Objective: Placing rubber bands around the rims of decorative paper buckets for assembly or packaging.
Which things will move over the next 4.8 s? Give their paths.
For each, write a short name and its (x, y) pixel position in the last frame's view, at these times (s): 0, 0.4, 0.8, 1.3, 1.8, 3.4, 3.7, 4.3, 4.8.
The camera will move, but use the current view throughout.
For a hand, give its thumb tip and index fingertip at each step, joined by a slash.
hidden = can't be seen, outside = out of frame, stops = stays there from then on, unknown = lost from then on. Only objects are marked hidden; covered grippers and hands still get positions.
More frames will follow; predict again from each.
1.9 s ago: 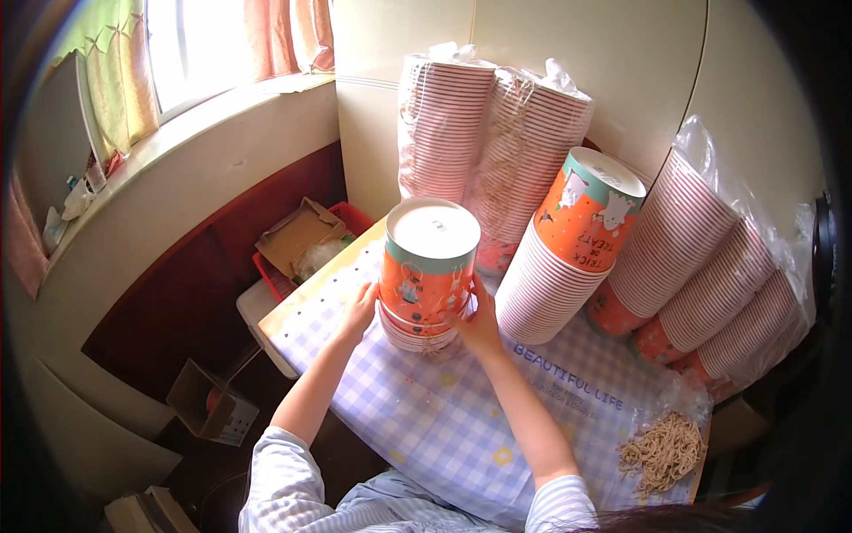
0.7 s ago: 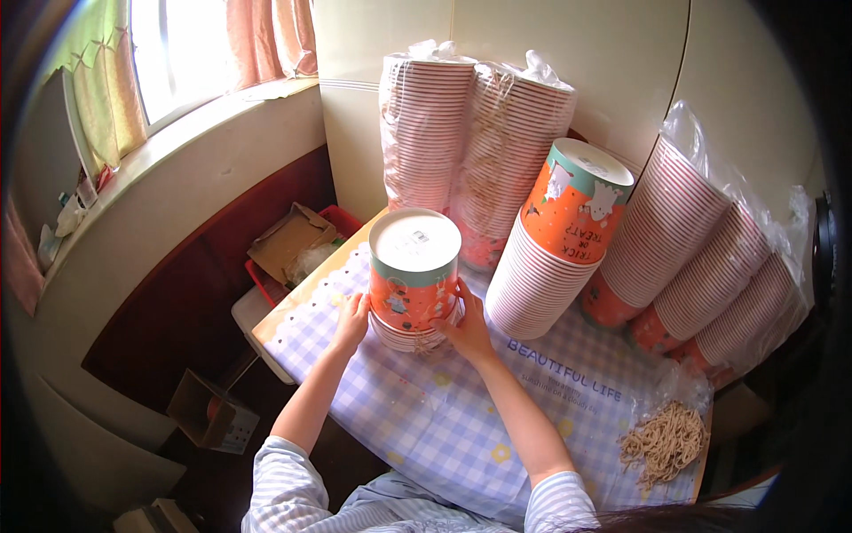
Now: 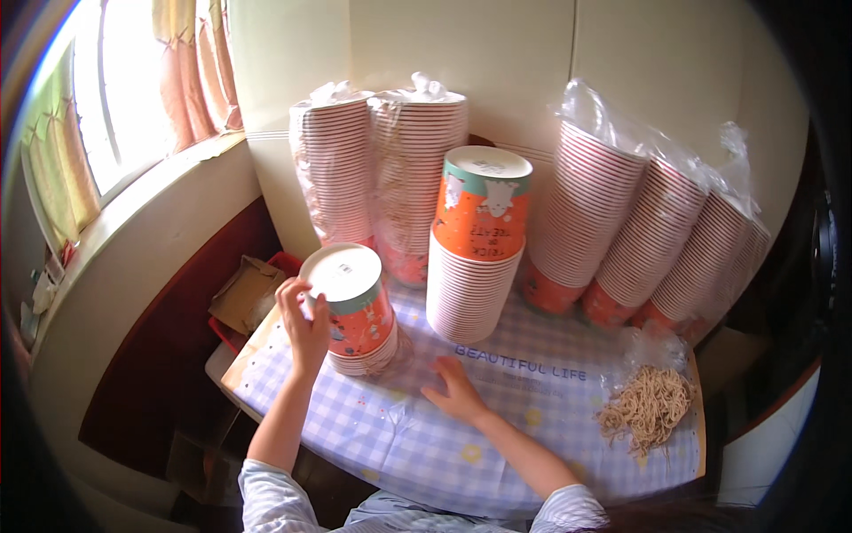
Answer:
orange paper bucket with green band: (482, 203) (488, 203) (492, 197) (499, 173) (525, 83) (537, 350) (527, 347) (535, 345) (511, 340)
left hand: (325, 296)/(313, 286) (484, 207)/(468, 164) (488, 199)/(474, 173) (488, 163)/(475, 143) (474, 90)/(461, 79) (495, 379)/(491, 340) (489, 371)/(487, 363) (498, 369)/(484, 341) (512, 399)/(520, 387)
right hand: (425, 389)/(432, 363) (499, 398)/(503, 388) (502, 397)/(506, 387) (499, 399)/(502, 388) (507, 395)/(510, 384) (561, 383)/(577, 365) (552, 389)/(571, 363) (544, 388)/(551, 379) (526, 399)/(544, 372)

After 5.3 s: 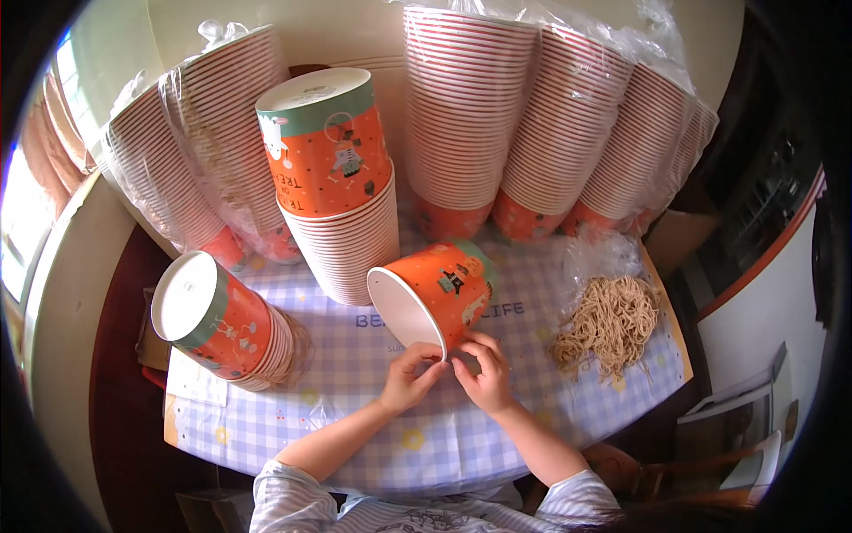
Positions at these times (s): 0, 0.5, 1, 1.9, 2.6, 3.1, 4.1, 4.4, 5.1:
piece of tan twine: hidden hidden hidden hidden hidden (636, 234) (549, 326) (544, 327) (540, 284)
right hand: (456, 359)/(461, 343) (454, 359)/(457, 349) (455, 357)/(458, 352) (522, 335)/(517, 330) (597, 299)/(599, 299) (681, 157)/(677, 159) (549, 320)/(548, 319) (540, 316)/(542, 316) (594, 258)/(593, 262)

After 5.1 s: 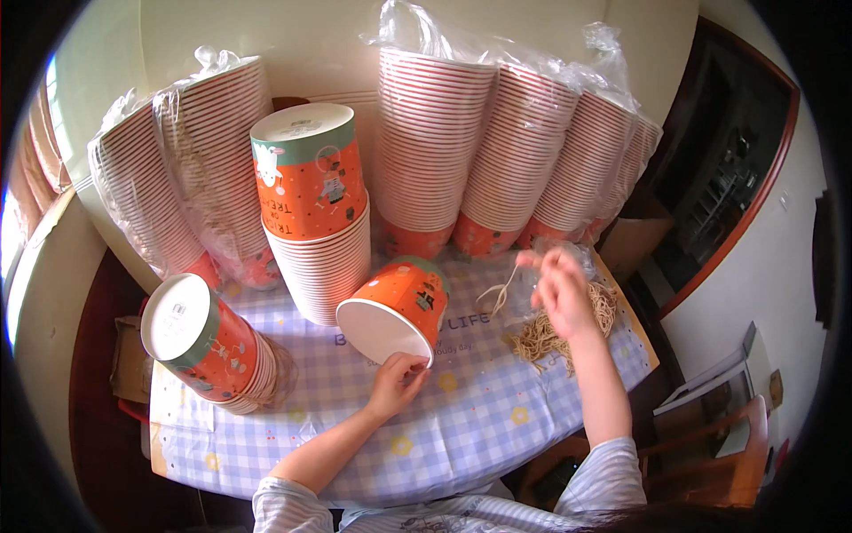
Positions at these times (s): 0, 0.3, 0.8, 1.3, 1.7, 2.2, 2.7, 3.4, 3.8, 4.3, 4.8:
orange paper bucket with green band: (393, 312) (396, 314) (396, 314) (396, 314) (396, 314) (396, 314) (396, 314) (395, 308) (431, 352) (431, 361) (432, 362)
piece of tan twine: (502, 289) (467, 402) (453, 392) (458, 365) (438, 375) (417, 368) (427, 346) (468, 399) (452, 404) (443, 403) (444, 407)
left hand: (425, 372)/(425, 360) (431, 387)/(420, 376) (436, 403)/(442, 396) (409, 384)/(421, 386) (407, 363)/(417, 366) (332, 345)/(363, 347) (373, 343)/(380, 344) (421, 371)/(414, 365) (406, 364)/(403, 360) (406, 363)/(405, 359) (413, 367)/(407, 366)
right hand: (547, 262)/(547, 266) (469, 410)/(473, 404) (466, 393)/(461, 380) (502, 337)/(501, 335) (453, 381)/(451, 369) (453, 383)/(452, 380) (494, 356)/(479, 357) (487, 372)/(484, 362) (437, 355)/(439, 348) (426, 353)/(427, 343) (422, 357)/(423, 345)

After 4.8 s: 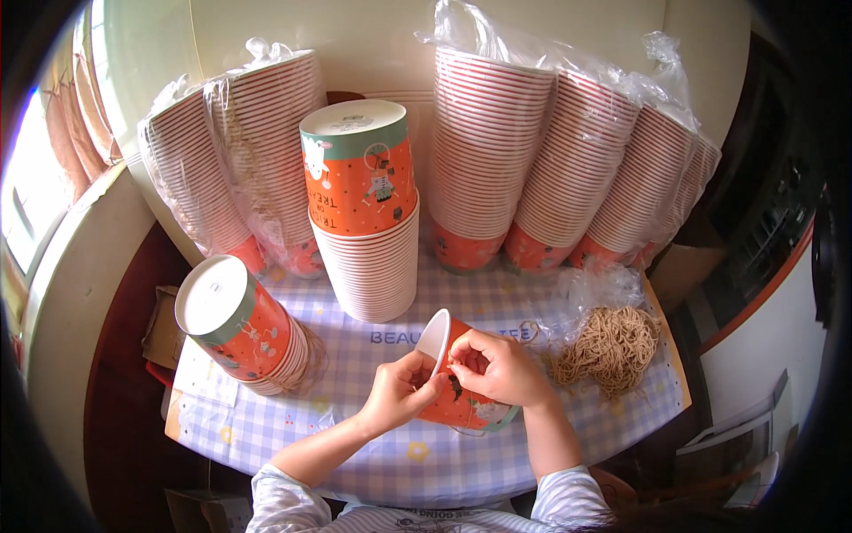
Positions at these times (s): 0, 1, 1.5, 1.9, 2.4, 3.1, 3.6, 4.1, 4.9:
orange paper bucket with green band: (462, 374) (385, 343) (380, 345) (377, 349) (369, 351) stops
piece of tan twine: (466, 421) (459, 414) (460, 415) (461, 417) (460, 421) (439, 401) (434, 391) (432, 376) (423, 370)
left hand: (443, 376)/(437, 374) (421, 374)/(428, 365) (428, 378)/(426, 375) (423, 380)/(425, 382) (427, 379)/(428, 380) (429, 380)/(435, 368) (426, 377)/(426, 372) (424, 378)/(424, 372) (419, 376)/(408, 364)
right hand: (453, 367)/(456, 356) (448, 372)/(446, 363) (446, 373)/(441, 362) (438, 382)/(435, 370) (441, 381)/(429, 364) (456, 372)/(445, 373) (444, 375)/(435, 362) (442, 371)/(439, 365) (422, 382)/(425, 367)

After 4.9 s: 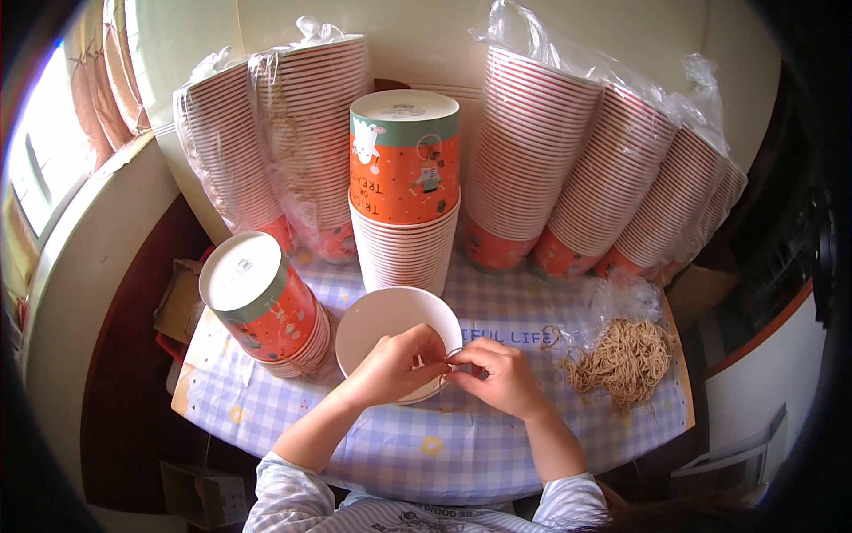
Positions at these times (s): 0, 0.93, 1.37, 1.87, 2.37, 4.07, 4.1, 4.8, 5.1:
right hand: (449, 376)/(453, 361) (454, 362)/(456, 355) (455, 363)/(454, 356) (452, 366)/(448, 357) (452, 364)/(451, 356) (458, 375)/(455, 360) (456, 376)/(452, 360) (460, 363)/(462, 357) (461, 360)/(464, 353)

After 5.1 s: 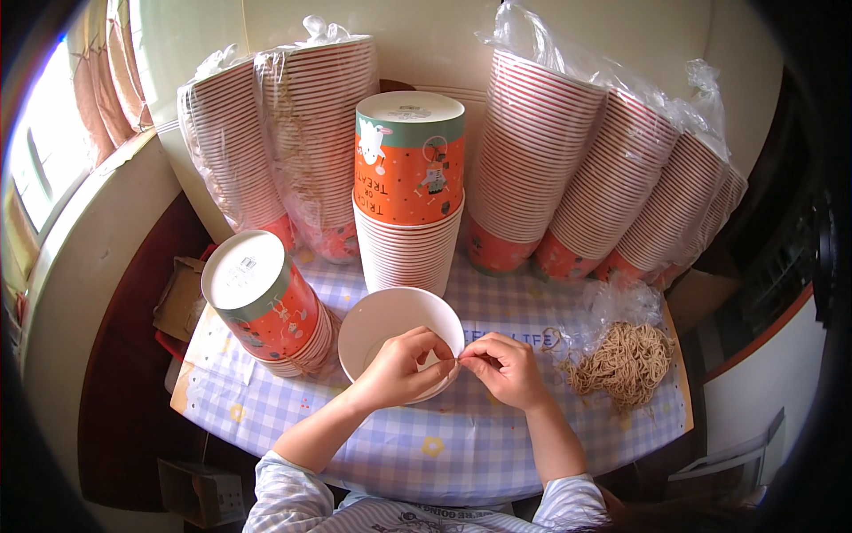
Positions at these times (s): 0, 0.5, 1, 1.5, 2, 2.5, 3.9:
orange paper bucket with green band: (401, 340) (399, 340) (402, 339) (402, 339) (401, 341) (458, 322) (478, 308)
piece of tan twine: (457, 361) (455, 360) (454, 366) (453, 373) (471, 376) (479, 378) (467, 362)
left hand: (450, 367)/(446, 359) (443, 356)/(441, 351) (439, 354)/(434, 351) (438, 359)/(435, 355) (438, 399)/(427, 385) (440, 360)/(441, 351) (453, 385)/(453, 383)
right hand: (463, 361)/(466, 354) (462, 362)/(462, 356) (465, 368)/(464, 363) (462, 380)/(461, 374) (491, 380)/(494, 375) (492, 399)/(495, 394) (456, 424)/(457, 426)

